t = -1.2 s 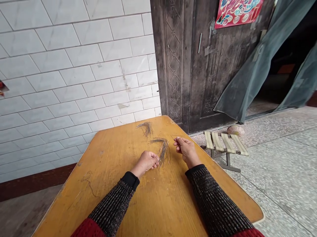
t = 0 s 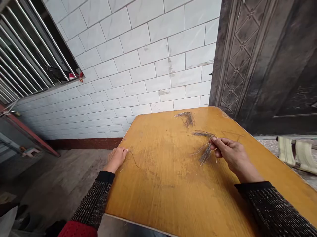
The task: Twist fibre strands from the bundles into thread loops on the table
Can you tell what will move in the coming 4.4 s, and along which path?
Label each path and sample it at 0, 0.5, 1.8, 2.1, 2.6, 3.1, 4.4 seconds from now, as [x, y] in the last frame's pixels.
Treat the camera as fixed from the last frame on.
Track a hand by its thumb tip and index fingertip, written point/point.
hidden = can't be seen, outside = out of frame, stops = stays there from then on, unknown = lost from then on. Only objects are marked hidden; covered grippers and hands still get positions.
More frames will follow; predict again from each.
thin wire-like strand: [133, 157] [140, 164] [177, 163] [179, 153] [178, 161] [185, 165] [194, 169]
left hand: [129, 151]/[127, 155] [143, 157]/[143, 156] [177, 157]/[177, 158] [172, 153]/[176, 156] [177, 160]/[179, 162] [172, 158]/[174, 154] [173, 161]/[173, 164]
right hand: [210, 138]/[210, 144] [209, 139]/[209, 145] [181, 155]/[183, 161] [186, 154]/[185, 160] [180, 156]/[180, 160] [186, 154]/[182, 155] [187, 153]/[186, 157]

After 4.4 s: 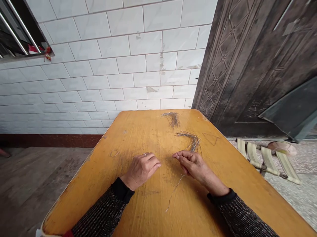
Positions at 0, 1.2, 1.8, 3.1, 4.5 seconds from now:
thin wire-like strand: [182, 175] [167, 166] [166, 164] [171, 186] [160, 171]
left hand: [159, 164]/[159, 167] [156, 160]/[158, 164] [159, 161]/[162, 165] [157, 163]/[159, 167] [156, 158]/[154, 163]
right hand: [174, 156]/[172, 159] [168, 164]/[165, 166] [167, 164]/[167, 171] [163, 171]/[166, 180] [161, 174]/[159, 179]

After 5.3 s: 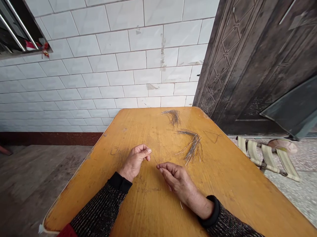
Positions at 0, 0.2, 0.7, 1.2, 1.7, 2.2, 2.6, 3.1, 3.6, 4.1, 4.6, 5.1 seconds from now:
thin wire-like strand: [158, 168] [159, 168] [155, 166] [156, 165] [152, 164] [151, 161] [150, 165] [165, 178] [172, 171] [175, 184] [176, 184] [178, 182]
left hand: [151, 150]/[149, 155] [151, 151]/[148, 155] [144, 145]/[141, 151] [148, 147]/[146, 154] [144, 145]/[141, 150] [142, 144]/[139, 148] [141, 143]/[138, 148] [165, 161]/[162, 167] [158, 156]/[158, 154] [162, 162]/[164, 161] [159, 159]/[163, 161] [156, 158]/[160, 159]
right hand: [158, 168]/[155, 173] [159, 168]/[155, 171] [161, 172]/[158, 176] [162, 171]/[159, 176] [162, 174]/[157, 175] [160, 176]/[153, 178] [161, 184]/[151, 181] [162, 166]/[163, 168] [168, 157]/[170, 158] [166, 159]/[162, 163] [167, 159]/[162, 163] [168, 158]/[165, 163]

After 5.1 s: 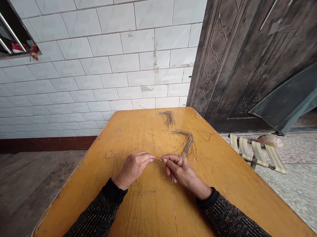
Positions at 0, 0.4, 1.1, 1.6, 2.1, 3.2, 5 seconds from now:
thin wire-like strand: [173, 183] [173, 183] [174, 181] [175, 178] [161, 156] [180, 153] hidden
left hand: [151, 159]/[155, 160] [147, 158]/[149, 158] [150, 159]/[154, 161] [143, 155]/[145, 157] [147, 155]/[148, 159] [143, 149]/[144, 141] [163, 185]/[169, 184]
right hand: [163, 159]/[160, 164] [164, 158]/[161, 163] [165, 157]/[164, 164] [166, 155]/[167, 163] [164, 157]/[162, 153] [178, 142]/[179, 144] [129, 161]/[129, 163]

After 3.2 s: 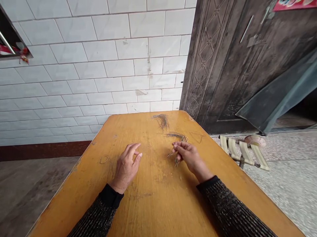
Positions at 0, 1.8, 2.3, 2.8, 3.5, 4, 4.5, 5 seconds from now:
thin wire-like strand: [109, 164] [109, 164] [118, 162] [125, 161] [152, 155] [153, 177] [139, 166] [157, 157]
left hand: [139, 153]/[140, 145] [159, 187]/[165, 186] [161, 188]/[166, 187] [162, 187]/[166, 186] [144, 158]/[148, 155] [150, 166]/[153, 161] [149, 158]/[150, 162] [151, 161]/[152, 166]
right hand: [173, 145]/[174, 147] [125, 166]/[125, 167] unknown

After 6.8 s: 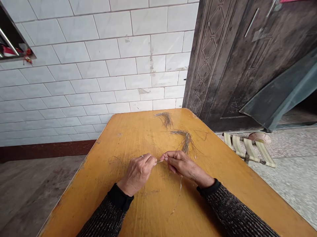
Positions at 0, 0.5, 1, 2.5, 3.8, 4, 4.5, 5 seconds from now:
thin wire-like strand: [180, 180] [175, 184] [172, 181] [174, 185] [153, 167] [155, 164] [160, 183] [154, 175]
left hand: [153, 162]/[155, 166] [156, 165]/[159, 161] [152, 161]/[157, 160] [152, 161]/[155, 162] [148, 159]/[152, 160] [149, 158]/[152, 159] [150, 160]/[154, 163] [145, 156]/[148, 158]

